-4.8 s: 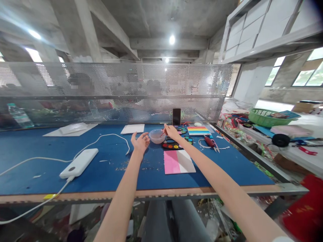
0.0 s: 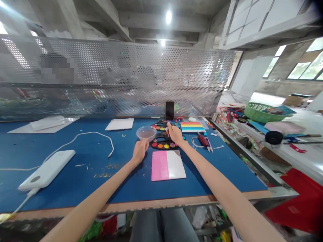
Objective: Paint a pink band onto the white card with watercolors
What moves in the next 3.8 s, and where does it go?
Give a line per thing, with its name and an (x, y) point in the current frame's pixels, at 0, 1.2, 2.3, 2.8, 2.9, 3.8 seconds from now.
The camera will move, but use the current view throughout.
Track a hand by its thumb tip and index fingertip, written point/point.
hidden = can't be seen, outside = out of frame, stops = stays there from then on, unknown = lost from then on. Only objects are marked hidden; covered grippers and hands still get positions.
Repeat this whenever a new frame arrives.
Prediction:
thin red paintbrush: (168, 131) (171, 133) (188, 137) (187, 143) (186, 144) (185, 146)
left hand: (149, 137)/(150, 139) (153, 144)/(146, 158) stops
right hand: (169, 122)/(168, 135) (171, 124)/(170, 136) (189, 134)/(188, 136) (184, 142)/(186, 145) (183, 143)/(186, 146) (182, 134)/(184, 136)

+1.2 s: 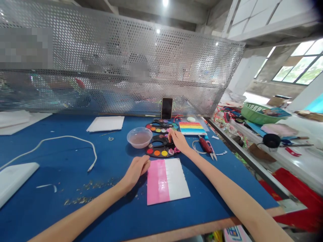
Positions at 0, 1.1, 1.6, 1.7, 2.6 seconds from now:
thin red paintbrush: (170, 137) (189, 143) (188, 150) (187, 151) (186, 153)
right hand: (170, 127)/(168, 141) (190, 139)/(188, 141) (185, 149)/(187, 152) (184, 150)/(187, 153) (182, 139)/(185, 141)

